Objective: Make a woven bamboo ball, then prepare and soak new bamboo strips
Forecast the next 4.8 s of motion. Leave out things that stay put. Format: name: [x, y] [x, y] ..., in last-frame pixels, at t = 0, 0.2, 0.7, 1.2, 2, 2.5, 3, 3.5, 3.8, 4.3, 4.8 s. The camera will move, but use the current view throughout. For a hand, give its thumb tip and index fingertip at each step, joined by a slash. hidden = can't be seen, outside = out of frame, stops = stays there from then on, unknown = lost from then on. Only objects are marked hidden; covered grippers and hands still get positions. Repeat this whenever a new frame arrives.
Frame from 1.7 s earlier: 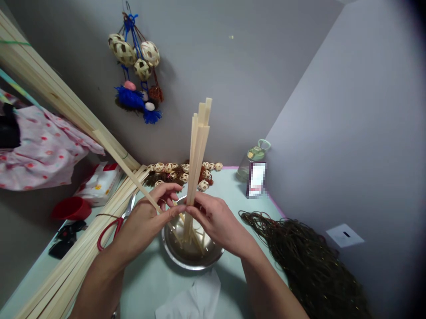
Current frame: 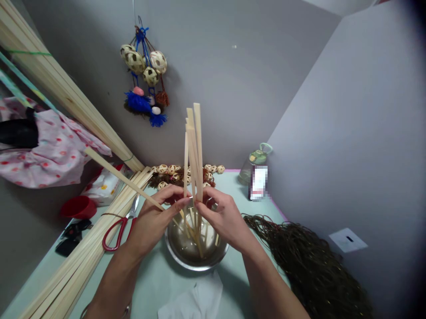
bundle of bamboo strips: [197, 182] [201, 181] [199, 180] [222, 180] [311, 201] [318, 191] [305, 207] [262, 238] [231, 246] [235, 262] [229, 284]
white cloth: [195, 300] [195, 300] [195, 300] [195, 300] outside outside outside outside outside [281, 272] outside
steel bowl: [196, 235] [196, 235] [196, 235] [196, 235] [196, 235] [196, 235] [198, 224] [197, 213] stops
left hand: [190, 197]/[192, 198] [185, 192]/[187, 190] [191, 196]/[191, 198] [200, 215]/[194, 194] [151, 306]/[159, 301] [214, 316]/[209, 307] [217, 275]/[210, 267] [200, 270]/[198, 252] [202, 300]/[205, 300] [195, 300]/[196, 314] outside
right hand: [196, 202]/[193, 207] [199, 200]/[194, 203] [194, 203]/[191, 208] [202, 200]/[199, 202] [251, 208]/[238, 212] [259, 201]/[246, 205] [259, 215]/[245, 216] [242, 236]/[231, 242] [220, 291]/[215, 280] [239, 262]/[234, 253] [212, 301]/[210, 304]

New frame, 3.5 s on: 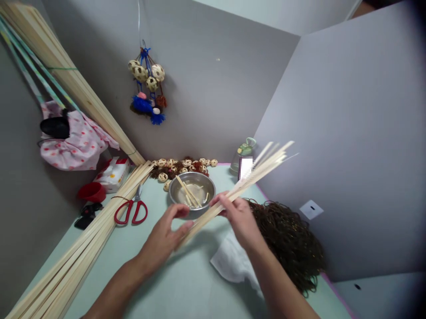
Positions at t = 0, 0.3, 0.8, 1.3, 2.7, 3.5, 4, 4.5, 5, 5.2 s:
bundle of bamboo strips: [234, 194] [216, 210] [220, 220] [213, 231] [212, 202] stops
white cloth: [232, 261] [232, 261] [252, 223] [234, 235] stops
thin bamboo strip: hidden hidden hidden hidden [164, 237] [178, 226] [175, 227] [175, 228] [170, 215] [154, 227]
thin bamboo strip: hidden hidden hidden hidden hidden hidden hidden hidden [193, 221] [234, 204]
left hand: [192, 221]/[192, 213] [194, 243]/[197, 247] [190, 244]/[190, 256] [200, 256]/[192, 259] [166, 236]/[167, 235] [184, 244]/[181, 248] [178, 242]/[175, 250] [179, 243]/[174, 247] [167, 234]/[165, 240] [140, 245]/[139, 239]
right hand: [221, 194]/[215, 202] [207, 235]/[204, 233] [225, 228]/[222, 223] [201, 237]/[200, 244] [207, 196]/[206, 197] [177, 237]/[180, 244] [176, 240]/[177, 246] [175, 242]/[177, 246] [187, 232]/[188, 236] [228, 217]/[225, 207]

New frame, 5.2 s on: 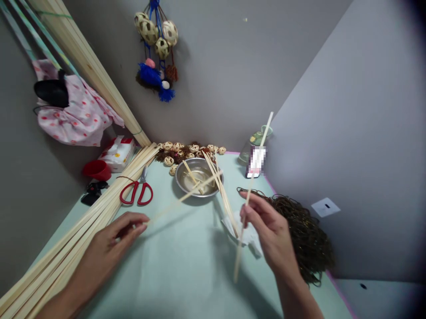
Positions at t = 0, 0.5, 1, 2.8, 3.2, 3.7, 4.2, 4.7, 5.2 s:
thin bamboo strip: [163, 213] [179, 249] [175, 255] [175, 255] [175, 255] [171, 255] [167, 256] [166, 254] [160, 247]
thin bamboo strip: [249, 195] [195, 250] [197, 250] [198, 251] [195, 251] [189, 252] [182, 251] [169, 252] [171, 256]
thin bamboo strip: hidden hidden hidden [123, 248] [161, 254] [161, 254] [162, 254] [160, 259] [154, 256]
left hand: [146, 227]/[146, 221] [178, 247]/[183, 251] [179, 256]/[194, 244] [131, 242]/[124, 246] [168, 245]/[162, 246] [155, 259]/[172, 242] [152, 259]/[168, 235] [149, 267]/[169, 246] [160, 260]/[167, 240]
right hand: [242, 208]/[238, 197] [198, 250]/[190, 253] [215, 207]/[216, 209] [201, 259]/[193, 258] [200, 259]/[189, 259] [192, 258]/[182, 262] [189, 261]/[176, 261] [175, 271]/[165, 259] [200, 215]/[197, 210]

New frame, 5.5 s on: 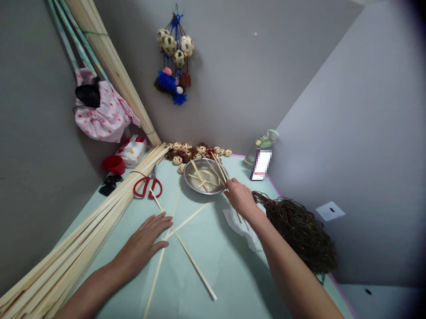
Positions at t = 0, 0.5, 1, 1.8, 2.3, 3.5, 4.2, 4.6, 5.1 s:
bundle of bamboo strips: [228, 184] [224, 182] [214, 190] stops
thin bamboo strip: [166, 239] [166, 239] [166, 239] [166, 239] [166, 239] [166, 239] [159, 248] stops
thin bamboo strip: hidden [223, 174] [257, 206] [229, 251] [231, 247] [176, 246] [184, 252] [186, 250] [186, 250]
right hand: [228, 191]/[226, 190] [222, 181]/[228, 187] [249, 193]/[244, 174] [220, 247]/[210, 234] [218, 235]/[212, 227] [183, 239]/[181, 240] [196, 255]/[189, 226] [188, 254]/[181, 223] [186, 250]/[179, 223]

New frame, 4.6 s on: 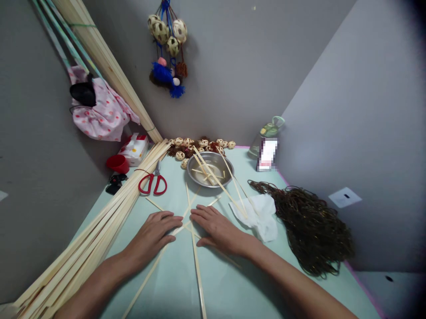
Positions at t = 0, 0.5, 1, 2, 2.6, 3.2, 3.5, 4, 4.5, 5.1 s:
thin bamboo strip: hidden hidden [233, 177] [266, 199] [245, 209] [226, 204] [195, 209] [193, 212] [187, 211] [187, 211]
left hand: [173, 234]/[183, 224] [174, 233]/[183, 220] [197, 215]/[195, 207] [199, 220]/[204, 205] [187, 258]/[193, 229] [187, 260]/[192, 228] [188, 260]/[192, 228] [187, 259]/[193, 228] [180, 248]/[191, 226] [190, 184]/[192, 184]
right hand: [197, 247]/[188, 217] [195, 243]/[186, 218] [230, 180]/[234, 178] [274, 207]/[266, 210] [254, 213]/[250, 218] [224, 202]/[220, 208] [207, 205]/[203, 210] [217, 211]/[214, 217] [191, 245]/[186, 220] [189, 245]/[186, 222]

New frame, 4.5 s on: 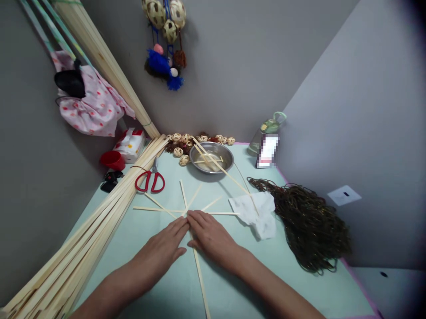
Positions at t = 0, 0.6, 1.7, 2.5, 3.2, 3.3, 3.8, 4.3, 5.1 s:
thin bamboo strip: [190, 203] [165, 243] [179, 234] [170, 234] [175, 231] stops
thin bamboo strip: hidden [245, 179] [245, 179] [245, 181] [241, 182] [243, 188] [234, 214] [242, 237] [220, 235]
left hand: [179, 246]/[190, 224] [188, 181]/[191, 181] [190, 180]/[189, 175] [193, 192]/[193, 185] [234, 227]/[227, 232] [231, 233]/[226, 238] [226, 239]/[227, 247] [232, 240]/[240, 255] [221, 225]/[226, 222]
right hand: [190, 243]/[185, 218] [188, 243]/[185, 220] [189, 244]/[188, 220] [249, 184]/[248, 184] [237, 185]/[237, 183] [243, 181]/[242, 174] [246, 207]/[229, 202] [248, 218]/[239, 215] [238, 269]/[218, 255]

